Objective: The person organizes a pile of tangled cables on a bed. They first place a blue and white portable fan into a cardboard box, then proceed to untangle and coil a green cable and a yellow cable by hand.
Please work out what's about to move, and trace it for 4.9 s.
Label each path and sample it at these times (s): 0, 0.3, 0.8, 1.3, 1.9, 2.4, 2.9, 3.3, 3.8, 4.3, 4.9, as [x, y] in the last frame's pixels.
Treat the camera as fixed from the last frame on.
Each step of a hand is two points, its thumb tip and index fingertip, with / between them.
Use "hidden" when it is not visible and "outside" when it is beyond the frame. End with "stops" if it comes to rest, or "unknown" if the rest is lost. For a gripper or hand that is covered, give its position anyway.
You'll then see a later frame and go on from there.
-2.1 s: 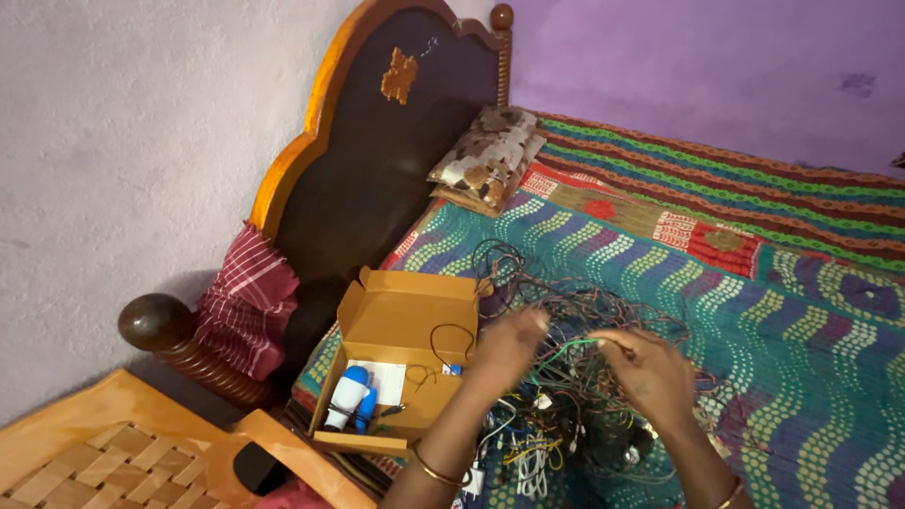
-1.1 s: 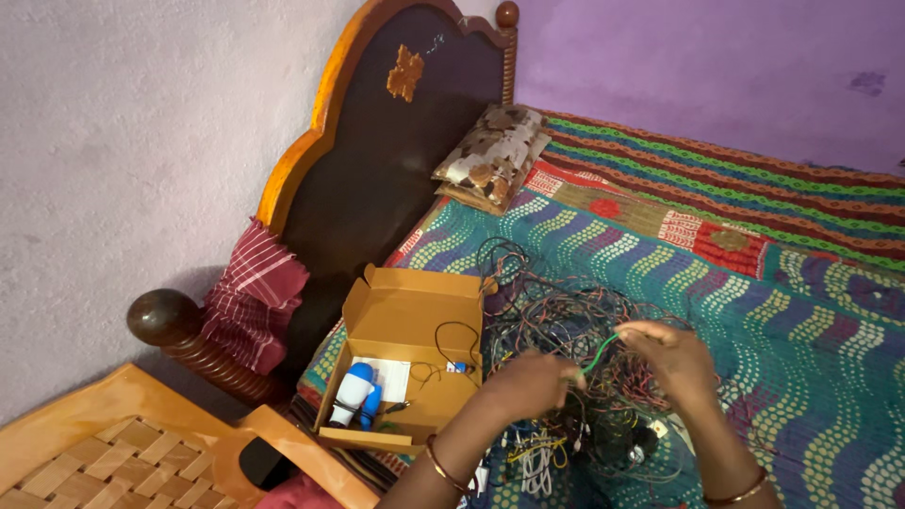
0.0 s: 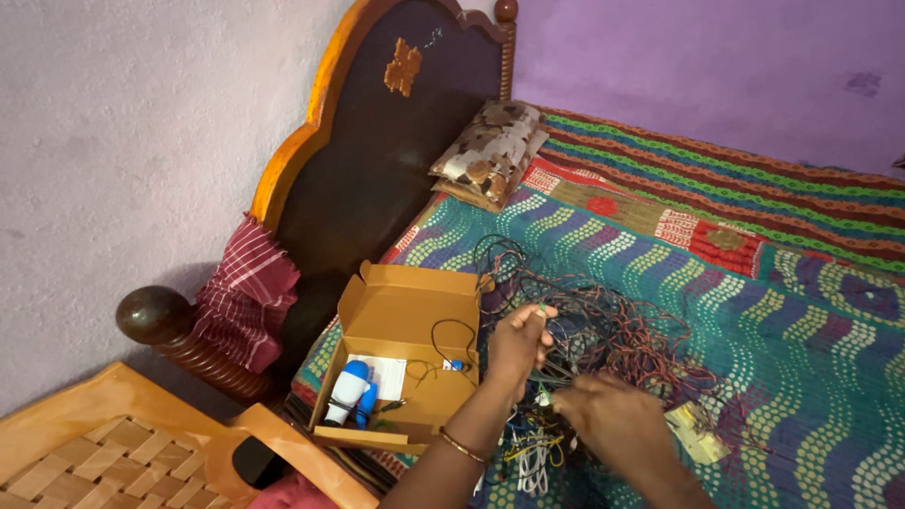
green cable: [542, 353] [545, 347] [560, 327] [563, 346] [559, 363] [582, 373] [559, 329] [529, 325] [560, 356] [551, 346] [543, 332]
left hand: [542, 313]/[556, 315] [550, 337]/[568, 313] [528, 319]/[540, 323] [553, 356]/[570, 352] [557, 355]/[574, 355] [577, 386]/[607, 378] [552, 331]/[571, 321] [525, 310]/[534, 296] [559, 358]/[576, 364] [534, 335]/[543, 348] [539, 315]/[549, 313]
right hand: [561, 408]/[565, 406] [563, 407]/[567, 407] [600, 401]/[607, 404] [620, 377]/[617, 376] [584, 388]/[576, 378] [601, 342]/[597, 340] [599, 350]/[595, 343] [547, 404]/[550, 385] [578, 355]/[573, 345] [607, 349]/[597, 350] [540, 407]/[547, 393]

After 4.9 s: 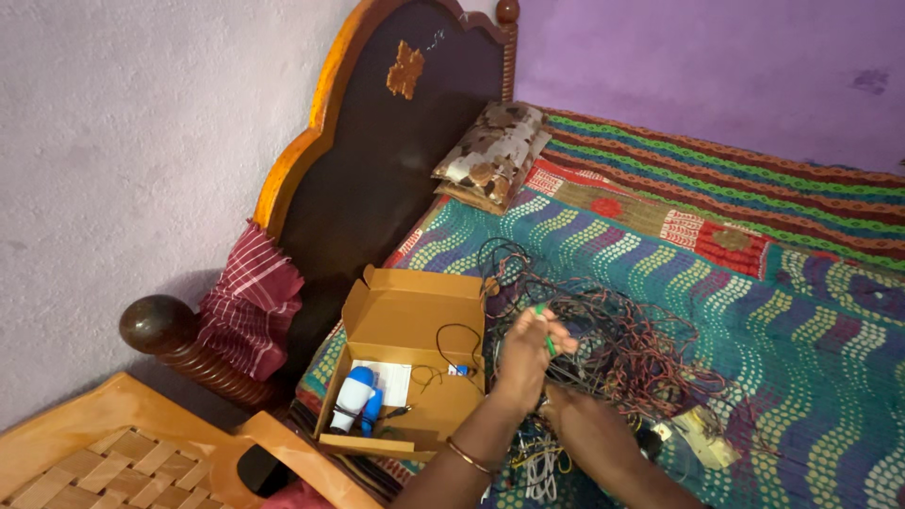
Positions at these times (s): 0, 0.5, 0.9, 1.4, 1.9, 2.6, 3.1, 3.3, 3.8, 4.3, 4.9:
green cable: [547, 336] [585, 399] [611, 356] [587, 364] [597, 350] [602, 378] [587, 362] [586, 356] [580, 371] [595, 381] [594, 402]
left hand: [544, 319]/[553, 317] [589, 385]/[592, 401] [579, 369]/[579, 384] [574, 339]/[578, 359] [589, 331]/[594, 345] [587, 361]/[599, 352] [568, 346]/[568, 341] [572, 349]/[568, 348] [571, 354]/[579, 342] [577, 373]/[589, 353] [600, 395]/[607, 377]
right hand: [545, 413]/[552, 398] [598, 400]/[599, 395] [638, 327]/[634, 325] [597, 357]/[583, 347] [615, 349]/[593, 353] [606, 373]/[598, 383] [612, 375]/[616, 362] [578, 397]/[583, 372] [610, 355]/[604, 363] [608, 346]/[597, 366] [576, 384]/[582, 395]

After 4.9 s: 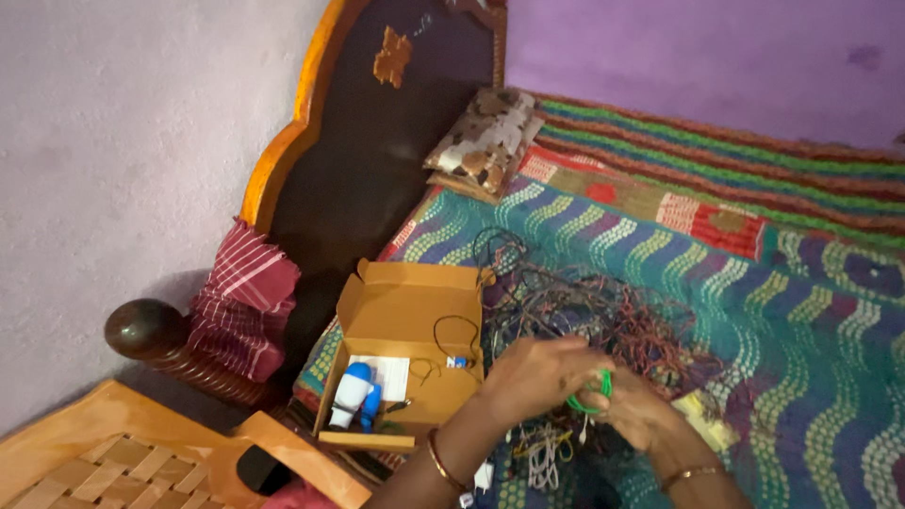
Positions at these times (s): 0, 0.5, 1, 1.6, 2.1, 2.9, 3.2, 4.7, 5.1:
green cable: [594, 393] [573, 349] [583, 362] [584, 384] [587, 375] [578, 374] [556, 371] [460, 366] [416, 398]
left hand: [601, 386]/[607, 368] [564, 329]/[560, 319] [568, 346]/[576, 333] [583, 364]/[585, 354] [583, 353]/[595, 345] [569, 358]/[573, 350] [547, 350]/[555, 353] [456, 355]/[462, 343] [395, 393]/[399, 385]
right hand: [576, 375]/[582, 385] [581, 365]/[584, 351] [593, 357]/[597, 354] [603, 358]/[588, 364] [593, 356]/[584, 357] [572, 387]/[581, 330] [564, 369]/[565, 350] [482, 354]/[479, 364] [432, 393]/[434, 398]

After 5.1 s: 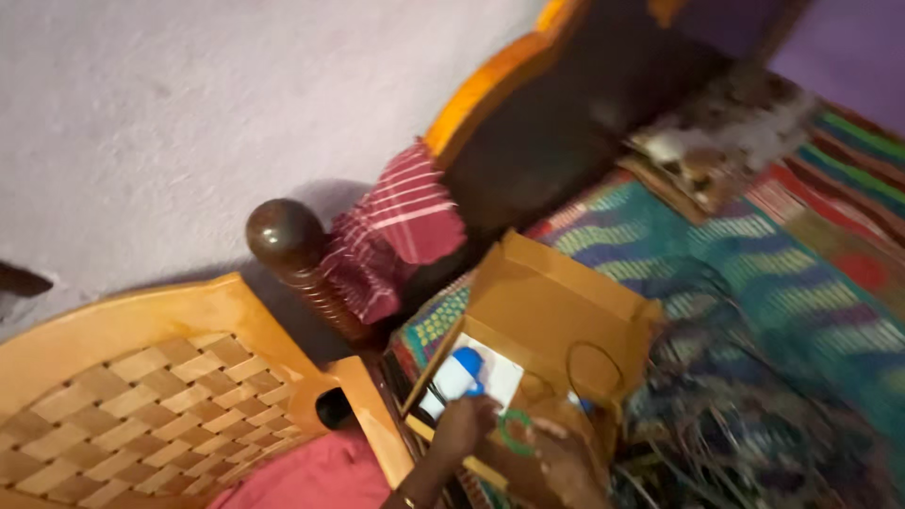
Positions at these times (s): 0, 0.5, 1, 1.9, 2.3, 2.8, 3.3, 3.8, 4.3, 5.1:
green cable: [518, 431] [489, 427] [496, 417] [463, 432] stops
left hand: [497, 417]/[504, 408] [480, 426]/[473, 417] [480, 413]/[479, 400] [658, 506]/[659, 503] outside outside/[725, 490] outside outside outside outside
right hand: [532, 427]/[529, 429] [505, 435]/[507, 435] [506, 417]/[502, 392] outside outside outside outside outside outside outside

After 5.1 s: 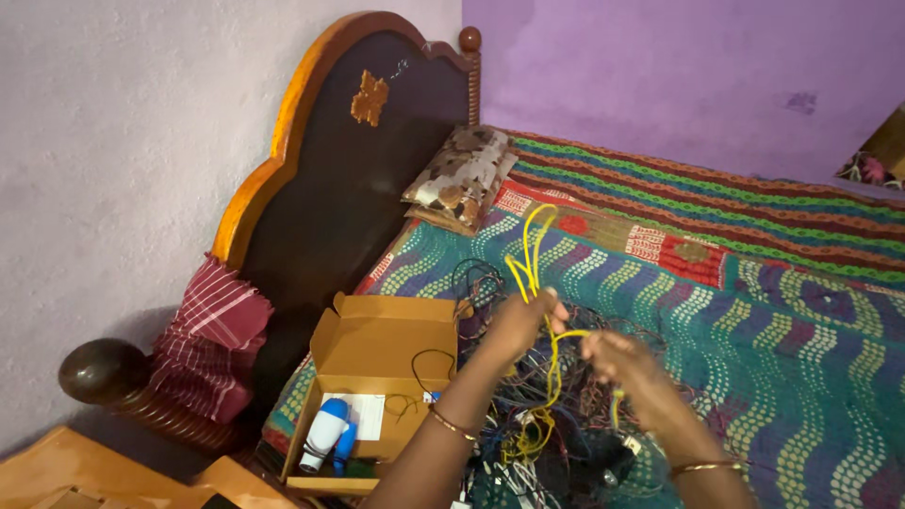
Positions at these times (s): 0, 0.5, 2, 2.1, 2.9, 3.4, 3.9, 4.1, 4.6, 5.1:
yellow cable: [544, 325] [548, 305] [560, 304] [562, 305] [573, 324] [553, 344] [534, 244] [537, 254] [527, 249] [516, 245]
left hand: [551, 288]/[563, 316] [560, 274]/[567, 302] [532, 262]/[526, 275] [538, 257]/[533, 272] [542, 346]/[554, 353] [529, 321]/[531, 327] [482, 247]/[485, 250] [510, 271]/[531, 266] [516, 262]/[523, 262] [496, 252]/[505, 252]
right hand: [593, 338]/[590, 362] [600, 337]/[584, 331] [541, 408]/[539, 391] [524, 414]/[524, 382] [591, 310]/[589, 313] [579, 372]/[569, 362] [623, 262]/[608, 282] [599, 231]/[581, 243] [568, 343]/[566, 334] [575, 333]/[565, 337]

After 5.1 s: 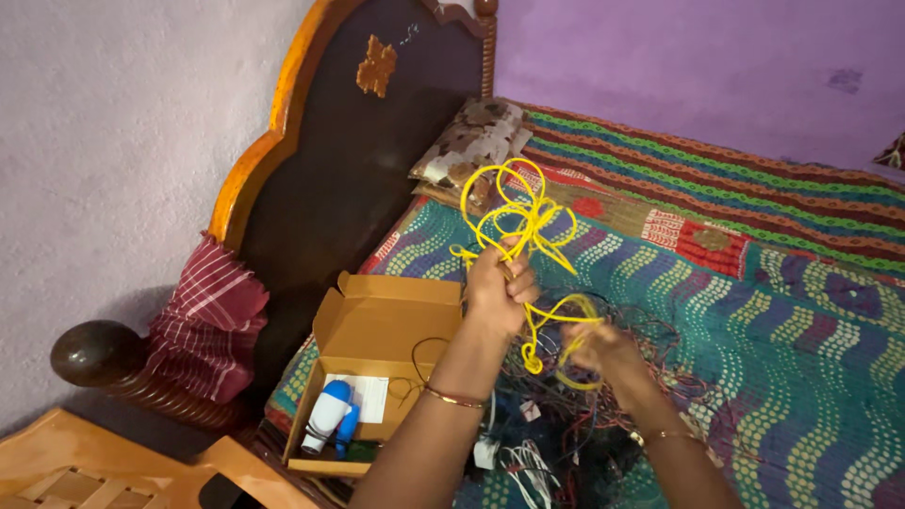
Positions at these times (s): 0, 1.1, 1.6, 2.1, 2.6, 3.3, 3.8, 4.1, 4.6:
yellow cable: [526, 240] [557, 249] [573, 306] [690, 373] [636, 392] [649, 391] [628, 393] [577, 392] [619, 398]
left hand: [503, 244]/[512, 245] [518, 257]/[528, 254] [559, 296]/[576, 301] [441, 255]/[453, 264] [519, 234]/[533, 230] [511, 317]/[519, 333] [385, 261]/[389, 266] [429, 276]/[435, 274] [541, 339]/[550, 361]
right hand: [584, 331]/[573, 335] [557, 375]/[593, 322] [607, 320]/[606, 314] [755, 345]/[740, 350] [547, 347]/[532, 337] [695, 290]/[656, 311] [640, 342]/[629, 341] [588, 397]/[579, 392] [636, 286]/[634, 286]

